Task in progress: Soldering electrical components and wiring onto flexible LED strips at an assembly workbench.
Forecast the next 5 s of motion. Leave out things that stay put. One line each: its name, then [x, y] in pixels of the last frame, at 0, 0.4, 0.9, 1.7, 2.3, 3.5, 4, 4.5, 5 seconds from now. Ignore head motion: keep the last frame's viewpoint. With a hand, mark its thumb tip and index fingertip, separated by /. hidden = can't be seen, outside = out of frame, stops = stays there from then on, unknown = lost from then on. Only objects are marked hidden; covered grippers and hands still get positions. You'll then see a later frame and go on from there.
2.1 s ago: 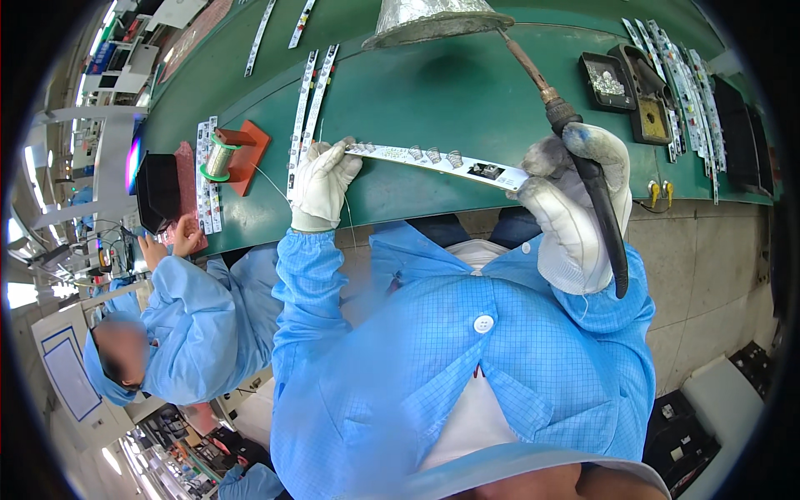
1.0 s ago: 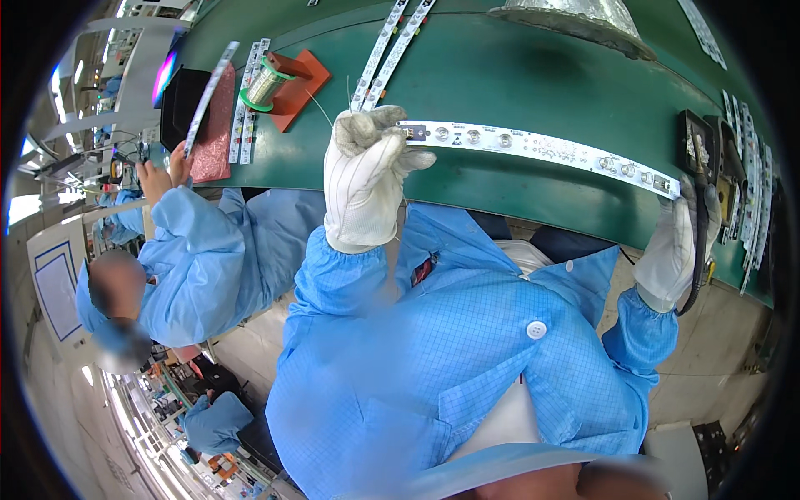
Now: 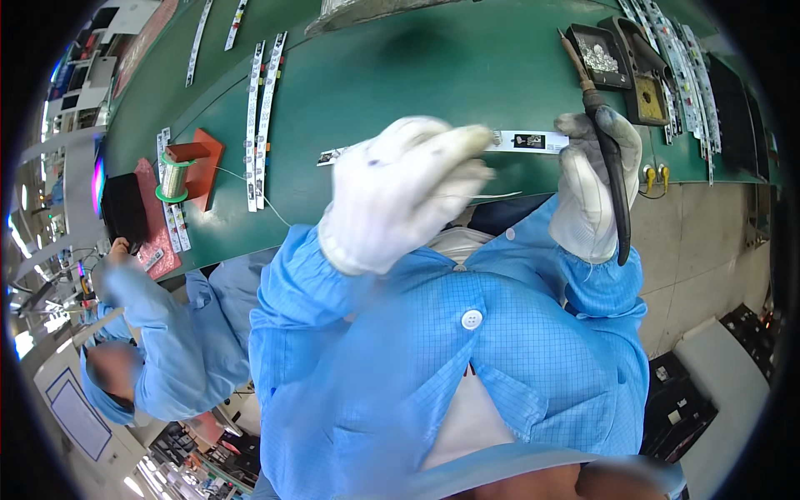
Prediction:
soldering iron with black handle: [600, 122] [594, 114] [600, 130] [575, 127] [576, 123] [572, 123] [567, 135] [551, 139] [555, 127]
white LED strip: [498, 141] [434, 140] [423, 127] [432, 131] [432, 129] [435, 131] [433, 128] [426, 120] [426, 120]
thin solder wire: [495, 196] [477, 138] [457, 86] [473, 89] [471, 88] [469, 88] [465, 88] [457, 86] [457, 83]
left hand: [454, 171]/[469, 134] [487, 150]/[501, 124] [463, 114]/[475, 103] [474, 117]/[456, 94] [477, 116]/[456, 93] [472, 119]/[454, 92] [469, 113]/[458, 92] [449, 112]/[470, 104] [447, 110]/[464, 104]
right hand: [568, 155]/[604, 108] [560, 151]/[595, 103] [591, 139]/[613, 119] [584, 127]/[585, 115] [591, 121]/[586, 112] [587, 119]/[582, 112] [578, 137]/[578, 122] [558, 152]/[559, 130] [565, 135]/[564, 117]

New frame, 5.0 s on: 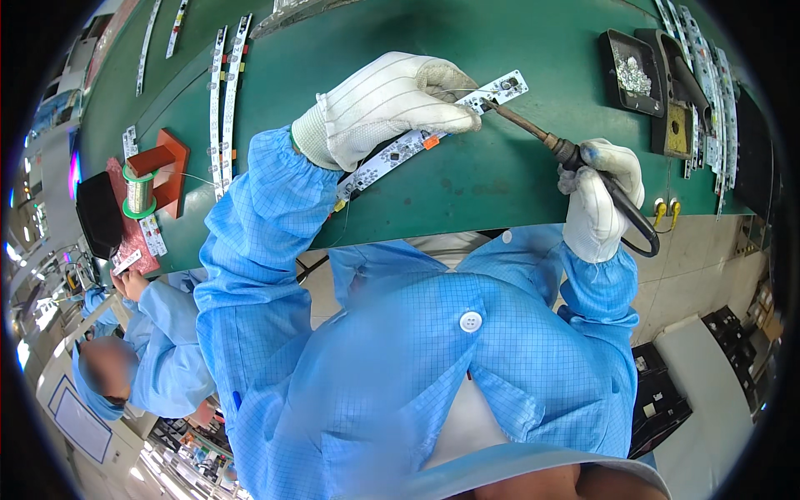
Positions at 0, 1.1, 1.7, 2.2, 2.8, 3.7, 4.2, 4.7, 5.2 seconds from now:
soldering iron with black handle: [574, 159] [571, 160] [661, 154] [632, 159] [619, 188] [556, 186] [543, 182] [568, 185] [566, 193]
white LED strip: [422, 136] [422, 136] [425, 133] [426, 137] [431, 126] [403, 119] stops
thin solder wire: [465, 90] [463, 92] [472, 90] [491, 117] [479, 97] [484, 110] stops
left hand: [449, 125]/[470, 116] [456, 127]/[469, 112] [457, 129]/[466, 110] [478, 151]/[477, 121] [475, 126]/[461, 101] [470, 115]/[462, 108] [465, 116]/[465, 107] stops
right hand: [584, 171]/[587, 150] [579, 175]/[588, 154] [655, 167]/[670, 163] [636, 172]/[646, 159] [619, 196]/[632, 185] [547, 191]/[568, 178] [536, 193]/[550, 177] [567, 190]/[580, 175] [568, 199]/[576, 184]

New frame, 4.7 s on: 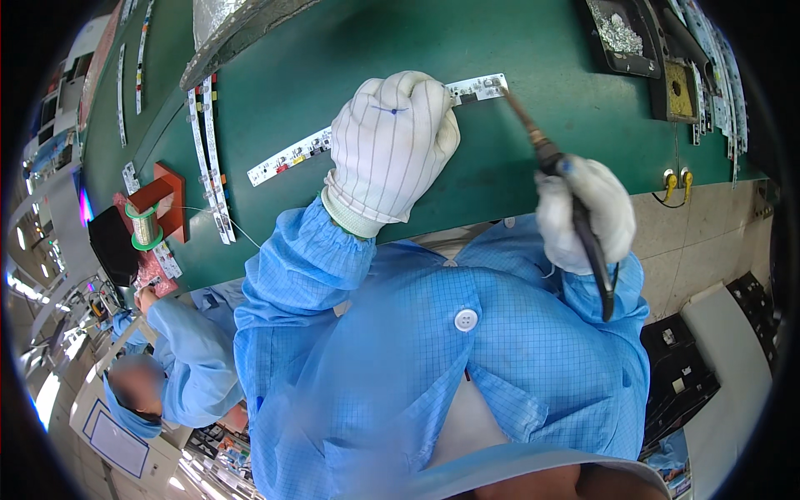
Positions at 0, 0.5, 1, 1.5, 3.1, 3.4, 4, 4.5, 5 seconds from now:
soldering iron with black handle: [556, 169] [556, 178] [524, 170] [665, 131] [501, 145] [524, 149] [760, 167] [732, 101] [708, 63]
white LED strip: [376, 121] [376, 121] [376, 121] [376, 121] [193, 213] [140, 83] [168, 32] stops
thin solder wire: [452, 95] [453, 96] [455, 94] [455, 110] hidden [78, 205] [176, 200] [329, 206] [364, 146]
left hand: [439, 110]/[433, 97] [438, 108]/[431, 97] [442, 112]/[437, 97] [429, 123]/[425, 109] [147, 342]/[139, 336] [93, 184]/[91, 185] [108, 96]/[111, 80] [336, 245]/[325, 227] [373, 169]/[350, 163]
right hand: [558, 174]/[568, 157] [560, 183]/[565, 166] [524, 181]/[532, 165] [658, 143]/[675, 130] [493, 130]/[496, 116] [504, 129]/[508, 113] [736, 139]/[737, 137] [720, 89]/[717, 80] unknown

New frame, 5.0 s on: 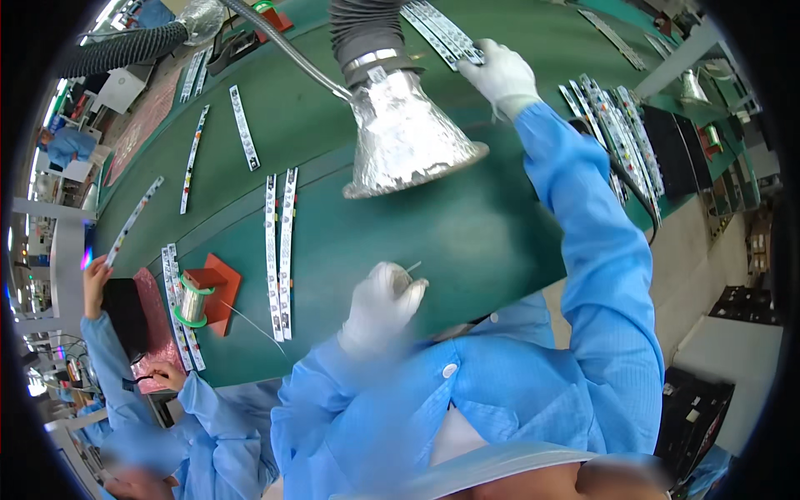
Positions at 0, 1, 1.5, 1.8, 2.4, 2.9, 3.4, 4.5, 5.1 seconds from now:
soldering iron with black handle: [612, 162] [612, 162] [612, 162] [612, 162] [612, 162] [612, 162] [612, 162] [623, 165] [577, 200]
white LED strip with colored connectors: [430, 36] [479, 58] [458, 268] [399, 217] [412, 228] [412, 228] [438, 256] [432, 256] [420, 262]
white LED strip with colored connectors: [454, 30] [495, 49] [464, 241] [402, 188] [408, 196] [415, 186] stops
white LED strip with round lenses: [445, 31] [484, 55] [452, 282] [402, 202] [403, 216] [408, 211] [412, 201] stops
white LED strip with colored connectors: [438, 34] [490, 54] [457, 256] [402, 209] [410, 221] [420, 225] [424, 217] stops
thin solder wire: [412, 267] [414, 263] [323, 275] [327, 277] [319, 265] [352, 237] hidden [337, 259] [330, 270]
left hand: [418, 284]/[403, 279] [420, 278]/[406, 278] [343, 284]/[338, 295] [346, 287]/[336, 299] [342, 274]/[331, 279] [359, 250]/[348, 245] [371, 285]/[359, 284] [356, 280]/[341, 285] [351, 286]/[339, 296]
right hand: [460, 63]/[481, 47] [491, 88]/[494, 82] [554, 282]/[526, 243] [484, 208]/[447, 165] [487, 183]/[476, 169] [496, 221]/[483, 196] [507, 219]/[498, 205] [640, 182]/[633, 160] [577, 216]/[578, 202]

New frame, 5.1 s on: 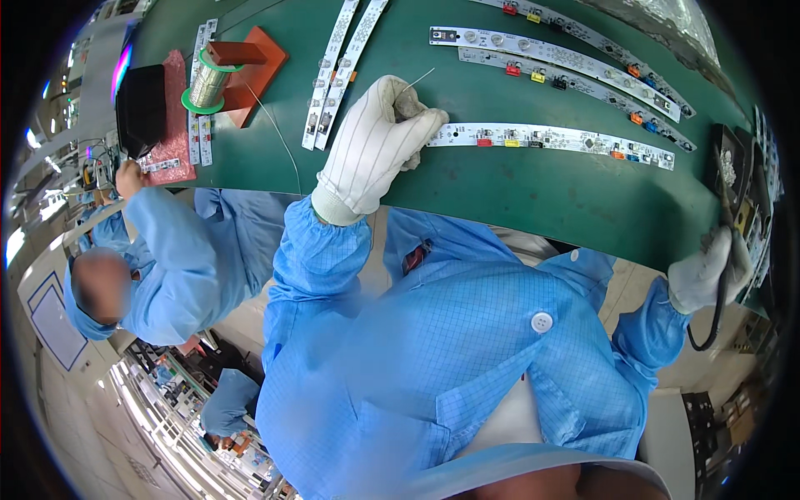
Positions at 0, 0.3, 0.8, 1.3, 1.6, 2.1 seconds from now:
soldering iron with black handle: [729, 225] [697, 176] [681, 187] [592, 133] [586, 129] [550, 198]
white LED strip with colored connectors: [550, 136] [551, 137] [526, 126] stops
thin solder wire: [420, 79] [417, 82] [440, 98] [498, 122] [495, 121] [478, 130]
left hand: [441, 114]/[416, 119] [440, 119]/[410, 114] [424, 114]/[421, 106] [482, 129]/[477, 124] [483, 131]/[477, 124] [467, 138]/[460, 136]
right hand: [714, 234]/[726, 226] [689, 189]/[702, 177] [682, 202]/[693, 185] [601, 154]/[602, 131] [597, 153]/[597, 130] [552, 211]/[564, 198]

